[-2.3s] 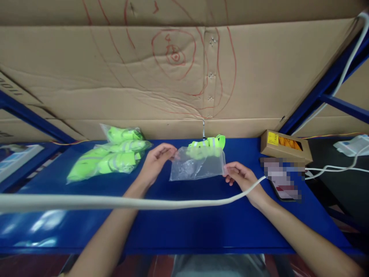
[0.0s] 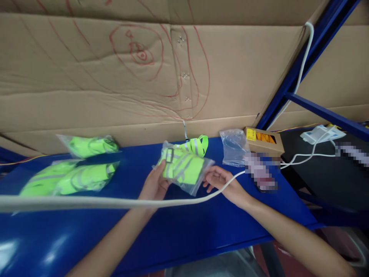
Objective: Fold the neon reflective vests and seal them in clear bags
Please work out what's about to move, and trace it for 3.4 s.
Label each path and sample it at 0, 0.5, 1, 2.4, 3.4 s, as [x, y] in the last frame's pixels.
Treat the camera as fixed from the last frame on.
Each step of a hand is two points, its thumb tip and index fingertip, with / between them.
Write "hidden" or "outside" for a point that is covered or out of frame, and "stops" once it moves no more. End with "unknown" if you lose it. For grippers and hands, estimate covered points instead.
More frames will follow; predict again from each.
clear zip bag: [183, 167] [192, 179] [186, 184] [191, 177] [101, 135]
neon reflective vest: [182, 166] [189, 178] [184, 179] [191, 177] [207, 154]
left hand: [169, 160]/[173, 158] [172, 169]/[164, 161] [202, 205]/[199, 203] [178, 172]/[175, 168] [88, 146]/[83, 152]
right hand: [205, 178]/[203, 176] [203, 186]/[207, 190] [198, 201]/[205, 201] [203, 186]/[207, 183] [223, 157]/[222, 152]

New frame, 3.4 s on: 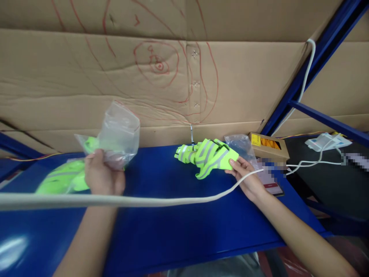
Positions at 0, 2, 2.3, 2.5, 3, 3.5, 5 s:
clear zip bag: [119, 136] [236, 150] stops
neon reflective vest: [214, 157] [164, 174] stops
clear zip bag: [88, 143] [107, 143] [159, 166] [205, 186] [206, 191] [207, 195] [200, 186]
neon reflective vest: [92, 144] [105, 142] [158, 164] [204, 184] [203, 187] [206, 188] [196, 185]
left hand: [105, 147]/[101, 152] [111, 142]/[96, 140] unknown
right hand: [230, 161]/[228, 156] [219, 180]/[210, 179] [216, 196]/[209, 188] [216, 182]/[216, 186] [216, 196]/[216, 196] [213, 206]/[215, 206] [211, 194]/[211, 189]

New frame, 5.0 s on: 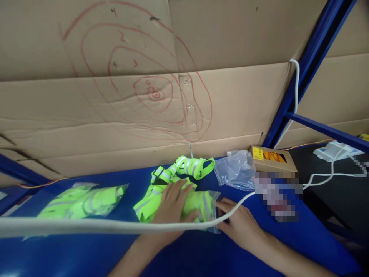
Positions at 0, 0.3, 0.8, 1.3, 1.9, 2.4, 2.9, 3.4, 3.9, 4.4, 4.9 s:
clear zip bag: [234, 172] [234, 172] [234, 172] [234, 172] [233, 166] [233, 160] [171, 136] [123, 182] stops
clear zip bag: [238, 165] [238, 165] [238, 165] [238, 165] [236, 160] [236, 155] [170, 136] [94, 185] stops
clear zip bag: [201, 209] [206, 213] [195, 207] [142, 202] [240, 161] [236, 157] [171, 138] [135, 169] [135, 169] [135, 169] [102, 248]
neon reflective vest: [197, 208] [202, 212] [194, 204] [187, 171] stops
clear zip bag: [100, 201] [100, 201] [100, 201] [100, 201] [100, 201] [100, 201] [100, 201] [100, 201] [39, 212] [200, 206] [204, 229]
neon reflective vest: [100, 201] [100, 201] [100, 201] [100, 201] [100, 201] [100, 201] [100, 201] [100, 201] [39, 212] [197, 204] [200, 232]
left hand: [196, 211]/[195, 189] [205, 232]/[205, 197] [179, 212]/[189, 193] [155, 221]/[145, 194] [192, 221]/[193, 196] [237, 176]/[237, 158] [159, 159]/[164, 141] [131, 193]/[115, 166] [20, 223]/[43, 209] [173, 205]/[188, 189] [117, 240]/[106, 219]
right hand: [214, 218]/[213, 212] [211, 218]/[218, 218] [214, 214]/[220, 208] [215, 203]/[210, 180] [243, 167]/[247, 156] [239, 166]/[238, 160] [233, 189]/[228, 172] [217, 212]/[209, 202] [214, 223]/[205, 211] [216, 213]/[202, 212] [215, 204]/[209, 211]

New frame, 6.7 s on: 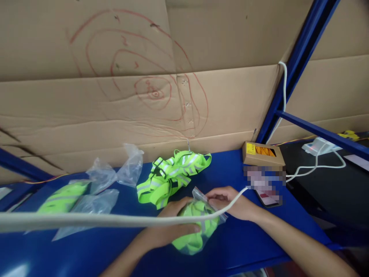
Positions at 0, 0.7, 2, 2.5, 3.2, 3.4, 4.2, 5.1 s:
clear zip bag: [197, 223] [193, 221] [195, 207] [199, 204] [196, 195] [200, 217] [194, 200] [106, 182]
neon reflective vest: [195, 226] [191, 218] [193, 204] [197, 204] [225, 166] [221, 156] [158, 174] [158, 174]
left hand: [198, 229]/[197, 204] [198, 223]/[195, 223] [190, 220]/[193, 211] [194, 211]/[199, 187] [192, 197]/[190, 201] [201, 218]/[194, 226] [188, 191]/[192, 193] unknown
right hand: [208, 203]/[205, 203] [203, 220]/[203, 222] [207, 227]/[196, 211] [208, 218]/[202, 199] [246, 152]/[244, 151] [236, 139]/[231, 138] [207, 212]/[199, 180] [203, 206]/[196, 201]

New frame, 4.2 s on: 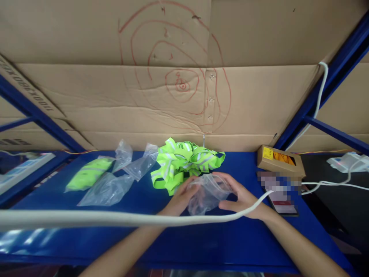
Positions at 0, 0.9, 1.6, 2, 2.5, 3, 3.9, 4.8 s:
clear zip bag: [206, 193] [130, 162] stops
clear zip bag: [90, 173] hidden [178, 211] [187, 219] [188, 219] [190, 220] [192, 218] [187, 206]
neon reflective vest: [90, 173] hidden [175, 211] [184, 215] [185, 213] [189, 217] [189, 214] [202, 200]
right hand: [221, 206]/[214, 176] [214, 200]/[207, 194] [210, 206]/[204, 212] [203, 208]/[211, 214] [207, 207]/[212, 216] [208, 206]/[216, 213] [210, 208]/[214, 213] [218, 193]/[226, 192]

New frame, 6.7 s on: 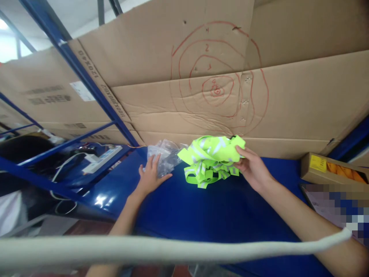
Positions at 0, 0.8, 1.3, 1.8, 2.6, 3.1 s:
clear zip bag: [163, 160] [164, 169] stops
neon reflective vest: [212, 151] [240, 188] [224, 189] [219, 181] [230, 209] [243, 204]
left hand: [169, 172]/[159, 155] [232, 205]/[240, 191] [215, 174]/[210, 164] [177, 169]/[183, 165] [227, 201]/[228, 201] [189, 168]/[198, 173]
right hand: [235, 146]/[237, 150] [255, 187]/[253, 179] [248, 209]/[242, 192] [304, 175]/[314, 174] [258, 203]/[253, 205] [288, 180]/[280, 183]

